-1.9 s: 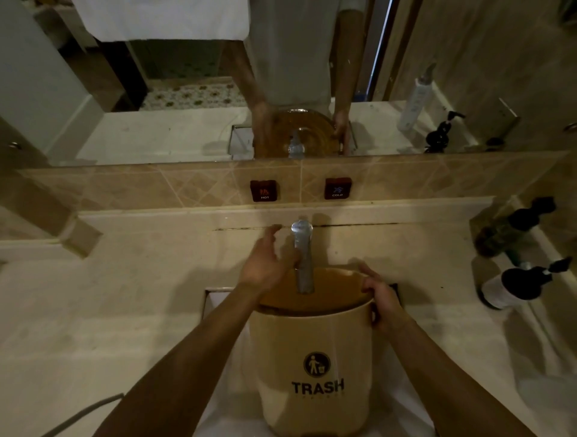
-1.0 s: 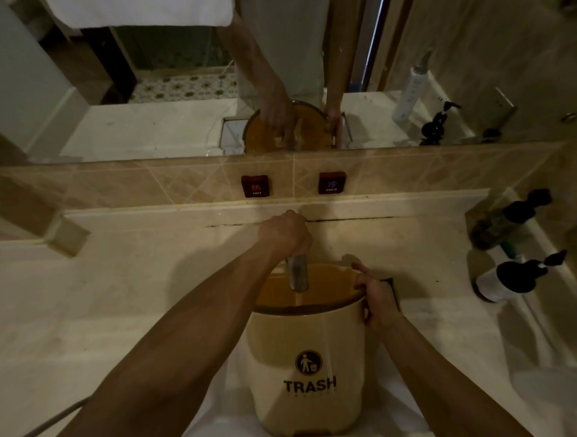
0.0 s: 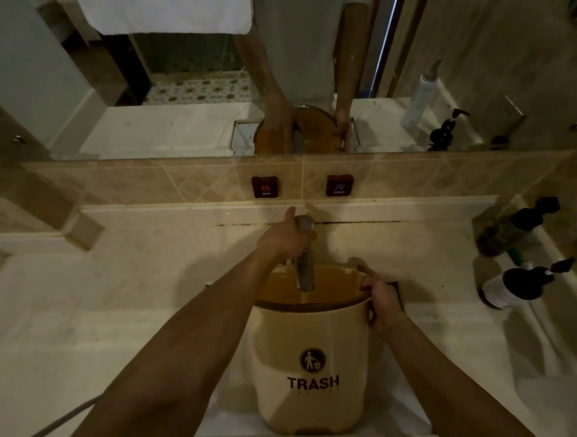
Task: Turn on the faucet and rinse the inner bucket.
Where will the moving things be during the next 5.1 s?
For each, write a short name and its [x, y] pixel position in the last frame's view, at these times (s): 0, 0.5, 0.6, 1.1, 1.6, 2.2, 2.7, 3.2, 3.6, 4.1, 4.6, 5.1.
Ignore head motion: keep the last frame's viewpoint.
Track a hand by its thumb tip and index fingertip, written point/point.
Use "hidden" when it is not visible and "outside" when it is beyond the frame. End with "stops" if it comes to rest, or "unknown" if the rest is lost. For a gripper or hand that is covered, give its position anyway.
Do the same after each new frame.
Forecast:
beige plastic trash bucket: [311, 348] [310, 347] [310, 348] [311, 347] [312, 347] [311, 348] [311, 349] [312, 349] [312, 348] [311, 348] [288, 350] [217, 371]
left hand: [314, 229]/[301, 209] [314, 245]/[305, 212] [315, 245]/[305, 212] [314, 243]/[306, 211] [315, 244]/[305, 212] [315, 243]/[306, 211] [314, 242]/[307, 211] [313, 240]/[307, 209] [310, 250]/[294, 216] [241, 281]/[254, 281] [230, 261]/[224, 250] [211, 265]/[187, 244]
right hand: [361, 284]/[356, 266] [362, 286]/[357, 266] [362, 285]/[357, 267] [362, 286]/[357, 268] [363, 286]/[357, 267] [363, 287]/[358, 268] [363, 287]/[358, 269] [362, 286]/[358, 268] [364, 280]/[358, 268] [372, 276]/[348, 282] [357, 289]/[331, 292] [319, 315]/[285, 319]

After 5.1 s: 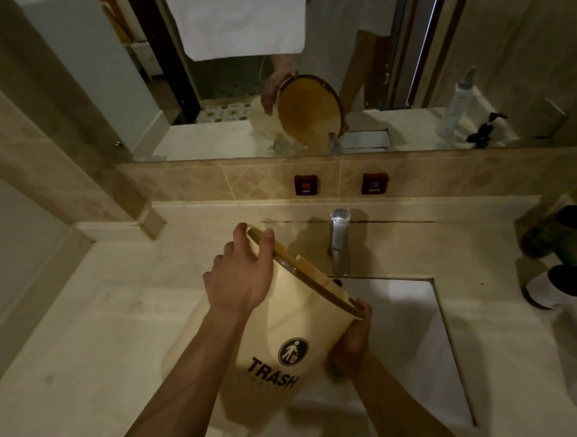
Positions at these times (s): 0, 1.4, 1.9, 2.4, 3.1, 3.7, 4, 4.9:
beige plastic trash bucket: [266, 329] outside [320, 431] [339, 405] [333, 399] [320, 391] [345, 380] [343, 388]
left hand: [268, 231]/[246, 220] [258, 382]/[244, 286] [231, 322]/[224, 271] [248, 314]/[237, 263] [248, 320]/[233, 274] [241, 306]/[229, 266] [269, 299]/[255, 253] [266, 307]/[254, 263]
right hand: [355, 295]/[323, 297] [544, 425]/[487, 292] [484, 359]/[445, 266] [476, 309]/[453, 260] [450, 319]/[432, 265] [433, 295]/[421, 260] [467, 285]/[452, 255] [463, 305]/[449, 266]

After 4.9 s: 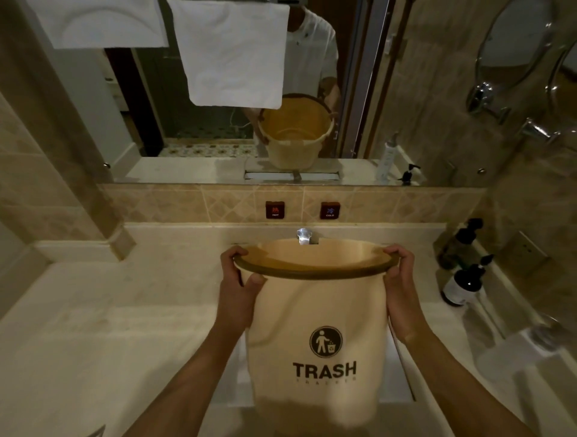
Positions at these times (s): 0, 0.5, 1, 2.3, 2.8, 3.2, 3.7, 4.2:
beige plastic trash bucket: [316, 335] [312, 338] [309, 340] [308, 325] [300, 328] [282, 331] [291, 331] [272, 348]
left hand: [263, 274]/[245, 254] [260, 272]/[244, 256] [256, 278]/[243, 261] [244, 276]/[235, 264] [251, 268]/[235, 254] [239, 271]/[219, 248] [251, 256]/[229, 244] [256, 249]/[242, 251]
right hand: [389, 264]/[382, 251] [385, 265]/[379, 253] [375, 267]/[374, 255] [356, 261]/[362, 239] [364, 263]/[368, 251] [359, 270]/[353, 257] [367, 261]/[356, 254] [356, 289]/[340, 292]

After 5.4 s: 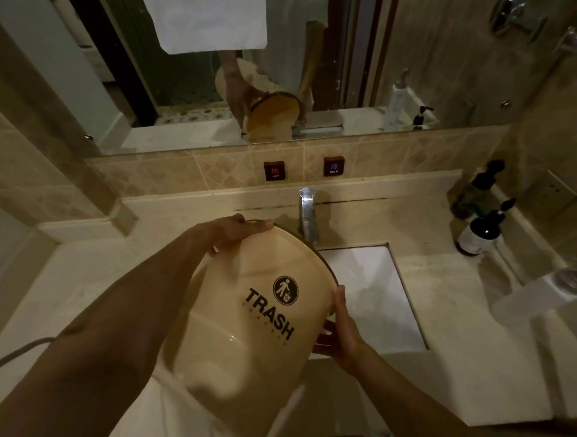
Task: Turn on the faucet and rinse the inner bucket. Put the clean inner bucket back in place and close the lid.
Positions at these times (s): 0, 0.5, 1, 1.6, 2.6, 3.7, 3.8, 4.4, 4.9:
beige plastic trash bucket: [252, 320] [248, 322] [244, 325] [212, 301] [212, 267] [232, 208] [234, 209] [246, 254] [211, 251]

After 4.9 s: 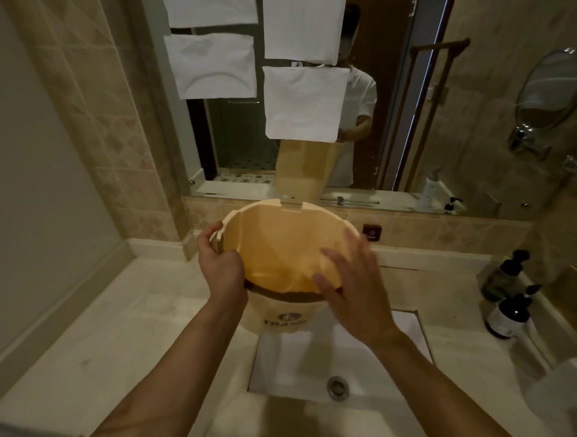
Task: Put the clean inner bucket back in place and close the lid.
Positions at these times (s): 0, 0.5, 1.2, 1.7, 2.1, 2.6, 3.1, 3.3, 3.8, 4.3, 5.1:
beige plastic trash bucket: [287, 266] [286, 277] [173, 246] [165, 239] [181, 263] [194, 284] [184, 280] [184, 280] [192, 282] [191, 283] [182, 282]
left hand: [235, 265]/[222, 224] [238, 267]/[215, 225] [112, 286]/[139, 287] [99, 227]/[124, 229] [133, 231]/[136, 224] [150, 255]/[151, 242] [149, 255]/[151, 242] [147, 254]/[149, 241] [169, 250]/[171, 221] [190, 266]/[198, 239] [149, 243]/[153, 237]
right hand: [316, 274]/[321, 251] [250, 296]/[260, 295] [215, 225]/[210, 223] [214, 237]/[241, 230] [227, 260]/[221, 279] [236, 283]/[229, 296] [222, 251]/[232, 246] [220, 254]/[234, 246] stops

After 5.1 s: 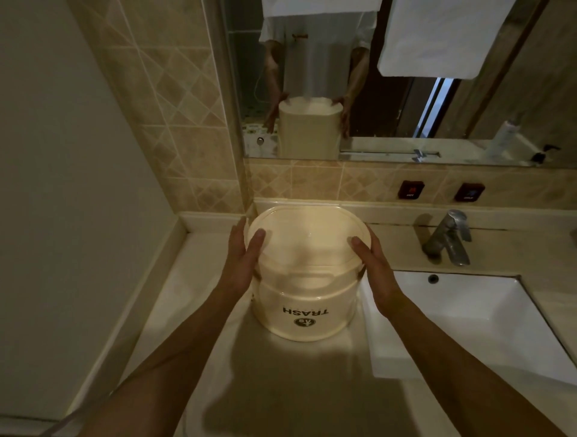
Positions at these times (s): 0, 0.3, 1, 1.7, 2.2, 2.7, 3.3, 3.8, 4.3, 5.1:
beige plastic trash bucket: [307, 272] [315, 263] [305, 272] [305, 273] [306, 275] [310, 265] [319, 287] [372, 377] outside outside
left hand: [264, 229]/[252, 217] [266, 227]/[262, 220] [254, 232]/[254, 225] [253, 234]/[253, 226] [235, 233]/[241, 241] [245, 240]/[261, 247] [265, 249]/[250, 234] [289, 309]/[277, 262] [315, 395]/[322, 333] outside/[280, 385]
right hand: [353, 239]/[359, 224] [367, 227]/[369, 213] [357, 233]/[357, 222] [357, 237]/[357, 226] [376, 240]/[359, 243] [370, 238]/[347, 249] [380, 259]/[380, 248] [496, 317]/[471, 270] [542, 406]/[540, 371] [466, 392]/[457, 340]

